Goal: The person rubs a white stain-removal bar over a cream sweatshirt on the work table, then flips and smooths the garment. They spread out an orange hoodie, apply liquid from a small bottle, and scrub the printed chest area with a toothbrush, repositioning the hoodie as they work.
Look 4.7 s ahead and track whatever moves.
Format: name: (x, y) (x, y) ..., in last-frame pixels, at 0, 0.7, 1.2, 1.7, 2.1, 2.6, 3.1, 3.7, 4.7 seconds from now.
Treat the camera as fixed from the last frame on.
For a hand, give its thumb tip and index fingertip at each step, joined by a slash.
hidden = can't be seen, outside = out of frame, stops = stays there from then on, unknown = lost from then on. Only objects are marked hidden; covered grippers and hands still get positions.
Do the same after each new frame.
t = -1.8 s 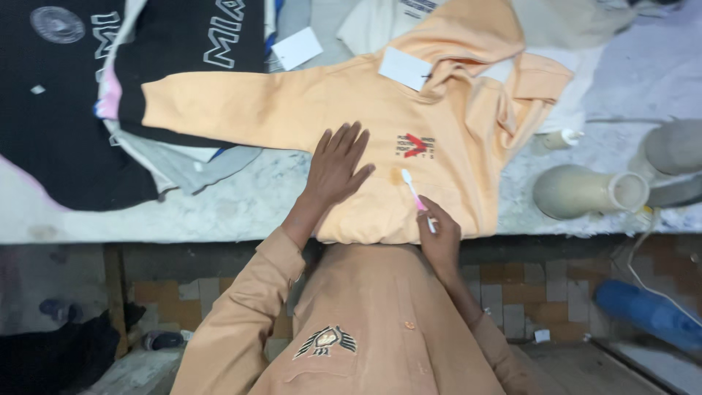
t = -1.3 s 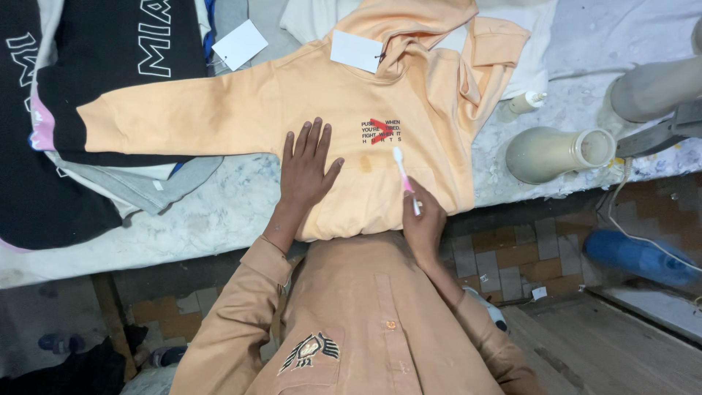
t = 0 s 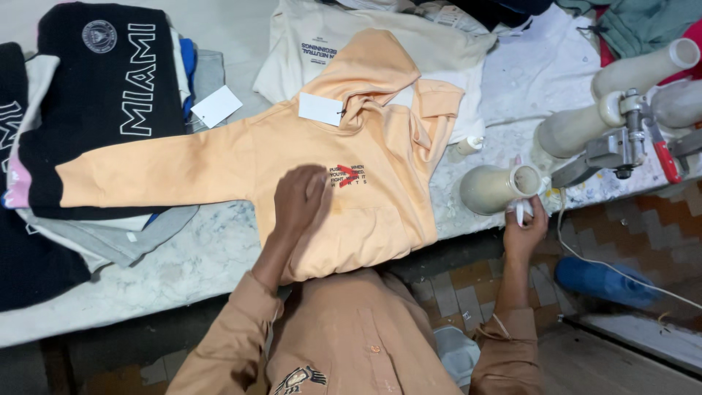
orange printed hoodie: (346, 181) (340, 180) (335, 159) (217, 30) (276, 114) (273, 125) (294, 152) (293, 128) (306, 102)
pink and white toothbrush: (520, 211) (517, 170) stops
grey vase-shaped container: (497, 188) (497, 188) (497, 188) (497, 188) (497, 188) (497, 188) (497, 188) (497, 188) (406, 203)
left hand: (322, 179)/(323, 172) (286, 27)/(283, 28) (210, 19)/(227, 27) (35, 100)/(16, 74) (192, 251)/(185, 249) (159, 265)/(170, 250) (151, 271)/(160, 258) (307, 273)/(301, 253) (375, 80)/(368, 84)
right hand: (511, 205)/(534, 188) (443, 253)/(441, 242) (422, 146)/(423, 149) (396, 170)/(397, 165) (392, 163)/(397, 147) (397, 164)/(386, 151) (424, 208)/(426, 199) (463, 190)/(471, 183) (400, 204)/(440, 169)

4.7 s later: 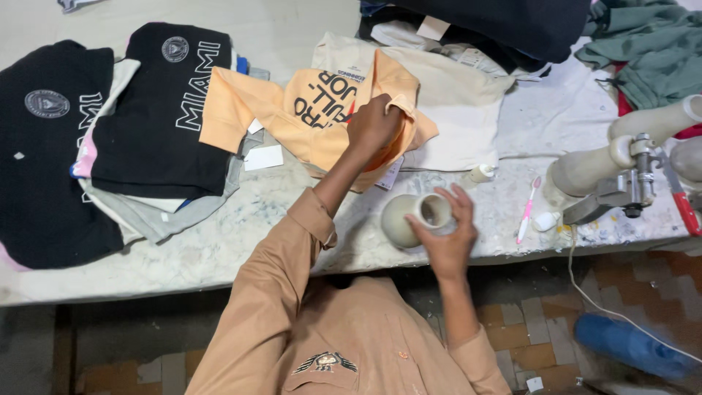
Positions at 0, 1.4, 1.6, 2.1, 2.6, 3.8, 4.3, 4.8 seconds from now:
orange printed hoodie: (335, 121) (343, 155) (343, 158) (344, 149) (346, 171) (357, 180) (366, 176) (364, 179)
left hand: (398, 106)/(391, 109) (349, 283)/(354, 278) (343, 286)/(348, 284) (333, 267)/(340, 249) (329, 251)/(326, 246) (357, 178)/(352, 181) (310, 165)/(318, 161) (301, 175)/(309, 176)
right hand: (408, 218)/(449, 189) (406, 276)/(399, 270) (404, 277)/(397, 273) (378, 255)/(389, 247) (388, 277)/(392, 270) (425, 185)/(405, 179) (456, 182)/(435, 175) (458, 185)/(438, 203)

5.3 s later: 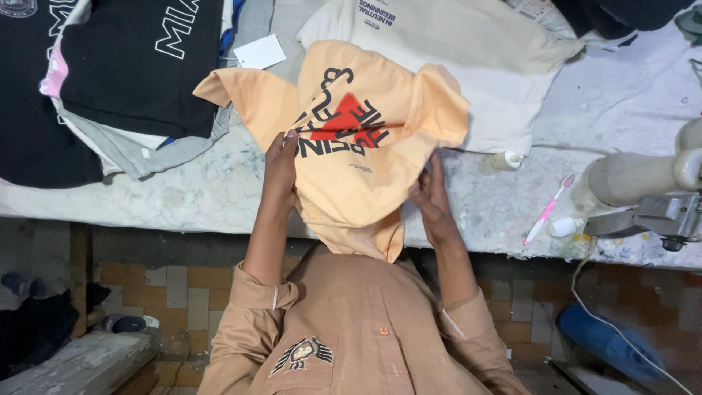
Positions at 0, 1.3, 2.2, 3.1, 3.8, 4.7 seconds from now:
orange printed hoodie: (351, 143) (347, 143) (350, 136) (342, 135) (353, 144) (352, 111)
left hand: (292, 131)/(305, 134) (332, 208)/(334, 201) (379, 233)/(374, 174) (385, 224)/(366, 170) (380, 218)/(371, 184) (380, 162)/(374, 123)
right hand: (411, 188)/(433, 148) (371, 228)/(379, 228) (356, 233)/(388, 185) (362, 245)/(393, 188) (419, 231)/(442, 206) (632, 215)/(668, 221)

